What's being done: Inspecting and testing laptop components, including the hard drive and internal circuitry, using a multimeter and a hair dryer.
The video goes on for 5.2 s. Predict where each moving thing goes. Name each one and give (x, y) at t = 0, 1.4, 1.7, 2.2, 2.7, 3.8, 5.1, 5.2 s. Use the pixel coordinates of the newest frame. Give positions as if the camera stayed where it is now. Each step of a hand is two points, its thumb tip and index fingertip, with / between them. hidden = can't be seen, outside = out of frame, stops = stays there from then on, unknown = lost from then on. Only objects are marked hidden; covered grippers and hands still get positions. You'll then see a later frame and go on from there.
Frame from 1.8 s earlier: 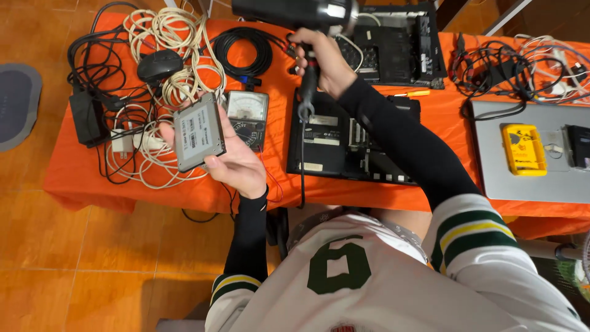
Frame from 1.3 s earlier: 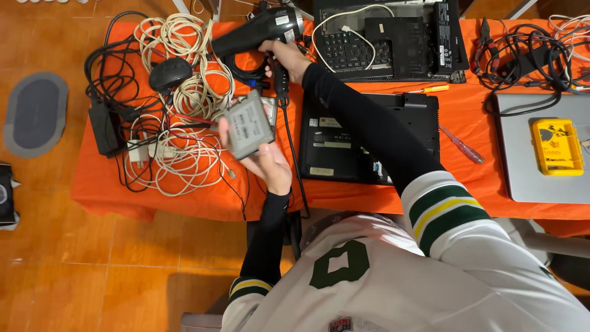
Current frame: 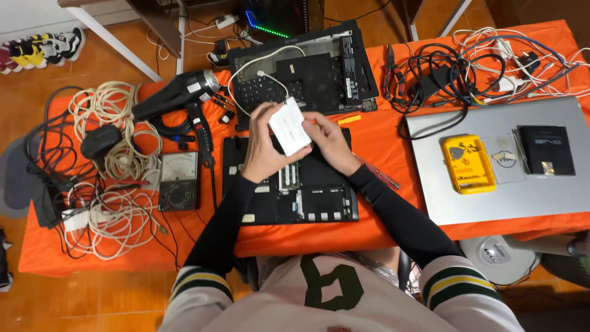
left hand: (307, 149)/(276, 106) (295, 149)/(271, 108) (293, 149)/(272, 110) (293, 148)/(261, 106) (280, 136)/(265, 107) (280, 139)/(269, 118) (282, 147)/(269, 125) (283, 147)/(271, 126)
right hand: (307, 123)/(298, 118) (304, 127)/(300, 117) (301, 129)/(297, 132) (298, 130)/(295, 131) (297, 131)/(297, 131) (295, 136)/(292, 127) (296, 142)/(294, 133) (297, 143)/(294, 134)

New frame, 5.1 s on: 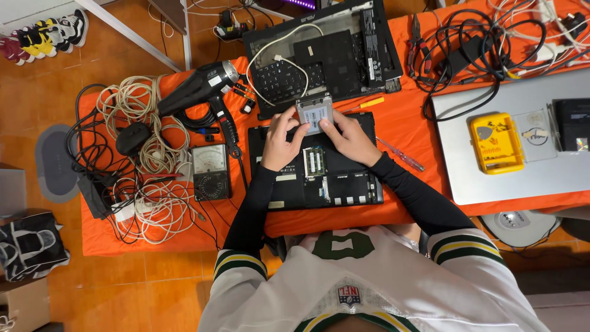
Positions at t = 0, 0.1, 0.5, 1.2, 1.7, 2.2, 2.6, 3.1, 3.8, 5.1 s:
silver 2.5-inch drive: (315, 114) (316, 113) (317, 114) (317, 114) (317, 127) (320, 128) (319, 127) (320, 128) (318, 127) (316, 123)
left hand: (307, 127)/(294, 105) (309, 127)/(296, 105) (309, 126)/(297, 105) (309, 122)/(300, 110) (305, 123)/(303, 123) (307, 128)/(305, 125) (306, 126)/(304, 124) (305, 127)/(304, 124) (302, 125)/(303, 121) (309, 126)/(303, 116)

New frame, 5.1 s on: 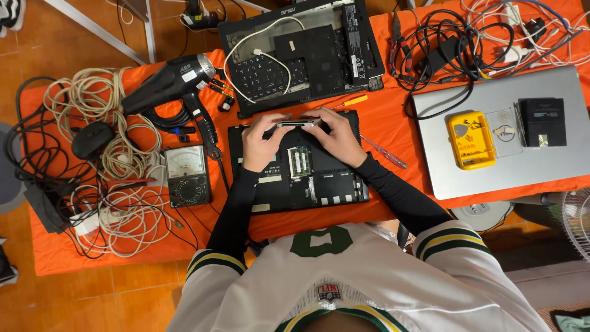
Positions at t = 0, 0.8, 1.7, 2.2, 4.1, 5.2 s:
silver 2.5-inch drive: (298, 123) (298, 104) (323, 147) (319, 150) (322, 139) (315, 150)
red multimeter probe: (134, 182) (134, 182) (134, 182) (134, 182) hidden (293, 131)
left hand: (290, 126)/(284, 115) (289, 118)/(278, 96) (280, 219)/(237, 176) (93, 192)/(83, 203) unknown
right hand: (305, 129)/(303, 114) (312, 114)/(311, 114) (337, 151)/(333, 140) (335, 154)/(331, 148) (339, 146)/(334, 140) (309, 126)/(308, 114)

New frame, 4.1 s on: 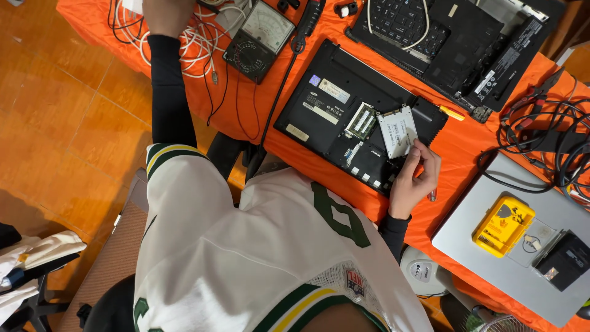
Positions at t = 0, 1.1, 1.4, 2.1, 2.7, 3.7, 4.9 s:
red multimeter probe: hidden (414, 105) (440, 123) (411, 112) (458, 144) (441, 121) (430, 122)
black multimeter probe: hidden (434, 105) (431, 118) (423, 100) (418, 70) (412, 89) (409, 93)
right hand: (416, 150)/(415, 142) (429, 114)/(446, 103) (432, 117)/(437, 112) (416, 120)/(413, 113) (458, 139)/(467, 135) (448, 117)/(432, 116) (428, 116)/(421, 119)

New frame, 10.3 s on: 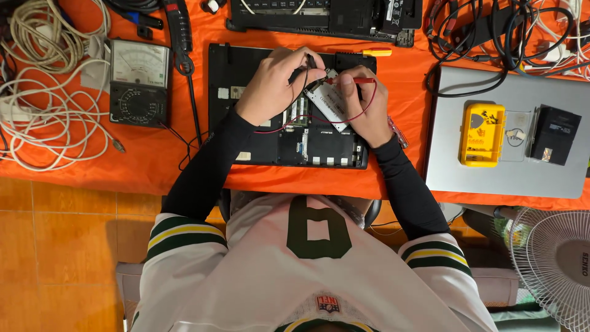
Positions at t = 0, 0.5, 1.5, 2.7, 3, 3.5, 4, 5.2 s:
black multimeter probe: (312, 64) (311, 65) (310, 68) (310, 68) (304, 67) (310, 79) (318, 94) (318, 96)
left hand: (320, 73)/(318, 65) (320, 76)/(317, 67) (319, 79)/(317, 70) (316, 78)/(315, 70) (311, 74)/(306, 73) (315, 86)/(312, 86) (321, 97)/(321, 94) (322, 98)/(324, 99)

